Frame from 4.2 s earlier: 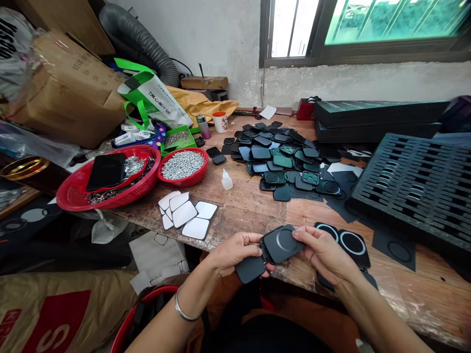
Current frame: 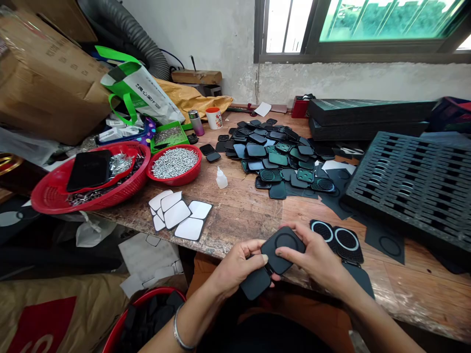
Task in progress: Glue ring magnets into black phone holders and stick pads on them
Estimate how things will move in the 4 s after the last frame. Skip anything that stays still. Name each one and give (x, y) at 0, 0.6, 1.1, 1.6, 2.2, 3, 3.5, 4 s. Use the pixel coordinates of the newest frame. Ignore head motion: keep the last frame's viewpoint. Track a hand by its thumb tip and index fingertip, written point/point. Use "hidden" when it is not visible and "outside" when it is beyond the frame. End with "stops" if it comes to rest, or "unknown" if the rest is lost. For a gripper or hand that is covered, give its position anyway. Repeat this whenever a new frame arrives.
black folding phone holder: (270, 266) (222, 277) hidden hidden hidden hidden hidden hidden
black folding phone holder: (322, 233) (322, 233) (322, 233) (318, 241) (332, 244) (277, 239) (280, 237) (287, 232)
black folding phone holder: (352, 263) (352, 263) (352, 263) (348, 250) (342, 254) (299, 247) (307, 254) (307, 254)
pad backing sheet: (385, 241) (385, 241) (385, 241) (385, 241) (385, 241) (385, 241) (385, 241) (366, 237)
left hand: (273, 259)/(279, 248) (225, 253)/(226, 271) unknown
right hand: (280, 243)/(284, 230) (277, 230)/(270, 247) (252, 261)/(254, 270) (318, 256)/(314, 256) (337, 262)/(333, 236) (296, 243)/(289, 223) (332, 227)/(327, 216) (358, 271)/(356, 259)

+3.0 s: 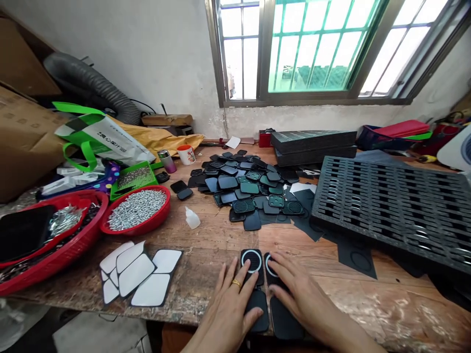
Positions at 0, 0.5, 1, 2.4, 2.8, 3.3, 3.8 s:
black folding phone holder: (254, 285) (254, 285) (258, 277) (253, 269) stops
black folding phone holder: (280, 288) (288, 303) stops
pad backing sheet: (356, 257) (356, 257) (342, 259) (328, 263) (291, 273) (290, 293) (285, 266)
black adhesive pad with ring: hidden hidden (346, 272) (339, 279) (296, 292) (293, 315) (294, 295)
black adhesive pad with ring: hidden hidden (340, 248) (322, 247) (290, 255) (291, 269) (233, 301)
left hand: (255, 309)/(262, 273) (236, 312)/(247, 286) (267, 306)/(277, 292) (307, 302)/(300, 281) (289, 284)/(283, 271) (279, 292)/(280, 282) (267, 280)/(266, 272)
right hand: (276, 284)/(267, 260) (308, 257)/(302, 245) (343, 304)/(339, 288) (337, 260)/(334, 260) (303, 271)/(306, 254) (297, 261)/(294, 268) (256, 329)/(241, 318)

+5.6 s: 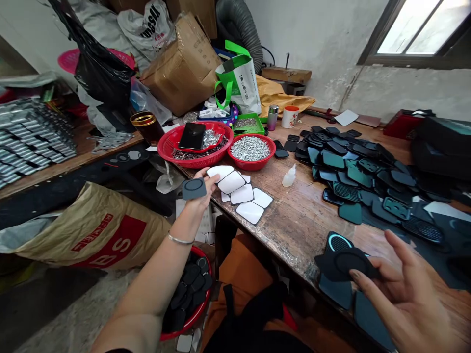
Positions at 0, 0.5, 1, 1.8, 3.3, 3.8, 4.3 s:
black folding phone holder: (337, 275) (337, 275) (326, 243) (340, 285) (340, 287) (343, 279) (339, 274)
pad backing sheet: (225, 178) (236, 187) stops
black adhesive pad with ring: (346, 264) (424, 274) (430, 284) (390, 294) (378, 290) (369, 275) (367, 267)
black adhesive pad with ring: (194, 188) (298, 279) (307, 259) (299, 258) (299, 261) (304, 269) (295, 263)
left hand: (219, 176)/(210, 169) (331, 262)/(331, 250) (331, 257)/(329, 220) (362, 284)/(358, 279) (363, 283)/(354, 278) (362, 273)/(361, 272) (346, 262)/(347, 257)
right hand: (358, 272)/(386, 235) (436, 284)/(447, 281) (454, 292)/(449, 296) (410, 288)/(401, 295) (391, 281)/(402, 302) (399, 290)/(390, 281) (401, 276)/(422, 264)

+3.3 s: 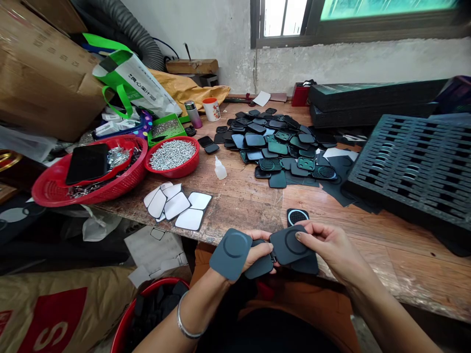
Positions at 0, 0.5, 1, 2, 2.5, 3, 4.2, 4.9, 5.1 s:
black folding phone holder: (272, 255) (272, 247) (270, 244) (270, 255) (166, 281) hidden hidden hidden hidden
black folding phone holder: (302, 244) (302, 244) (302, 244) (302, 244) (302, 244) (302, 244) (288, 242) (269, 246) (265, 257)
black adhesive pad with ring: (291, 244) (285, 235) (284, 229) (283, 240) (178, 272) hidden hidden hidden hidden
black adhesive pad with ring: (231, 254) (235, 259) (231, 256) (228, 271) (124, 283) (163, 270) (260, 280) (271, 297) (292, 248)
left hand: (278, 246)/(278, 243) (276, 238)/(280, 235) (268, 234)/(273, 227) (272, 246)/(276, 239) (169, 265)/(175, 271) (190, 253)/(191, 260) (293, 255)/(302, 236) (270, 246)/(270, 233) (264, 254)/(274, 247)
right hand: (296, 233)/(307, 244) (303, 237)/(298, 232) (303, 225)/(313, 209) (279, 230)/(287, 230) (288, 229)/(285, 237) (316, 234)/(317, 232) (273, 257)/(274, 256) (300, 303)/(311, 316) (314, 246)/(311, 251)

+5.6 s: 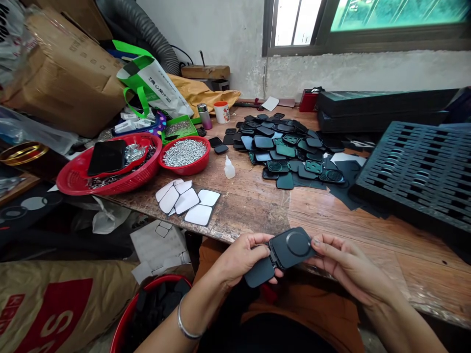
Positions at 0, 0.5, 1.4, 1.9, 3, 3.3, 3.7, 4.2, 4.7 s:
black adhesive pad with ring: (292, 247) (292, 248) (292, 248) (292, 246) (290, 244) (295, 246) (300, 240) (296, 250) (295, 248)
left hand: (277, 252)/(287, 245) (277, 253)/(287, 244) (280, 252)/(288, 247) (279, 252)/(288, 244) (276, 250)/(284, 239) (273, 246)/(281, 235) (275, 248)/(283, 237) (279, 254)/(288, 246) (282, 254)/(289, 243)
right hand: (313, 242)/(309, 246) (312, 242)/(307, 246) (311, 241)/(310, 248) (311, 239)/(314, 247) (305, 249)/(314, 252) (311, 247)/(318, 237) (316, 237)/(316, 247) (310, 241)/(312, 248) (309, 237)/(311, 246)

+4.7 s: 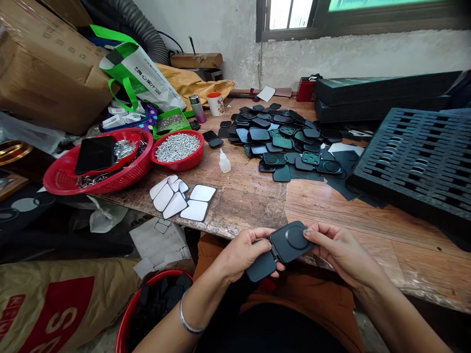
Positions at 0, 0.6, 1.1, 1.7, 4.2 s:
right hand: (305, 230)/(307, 238) (304, 230)/(307, 238) (302, 230)/(308, 239) (304, 233)/(307, 241) (285, 216)/(283, 228)

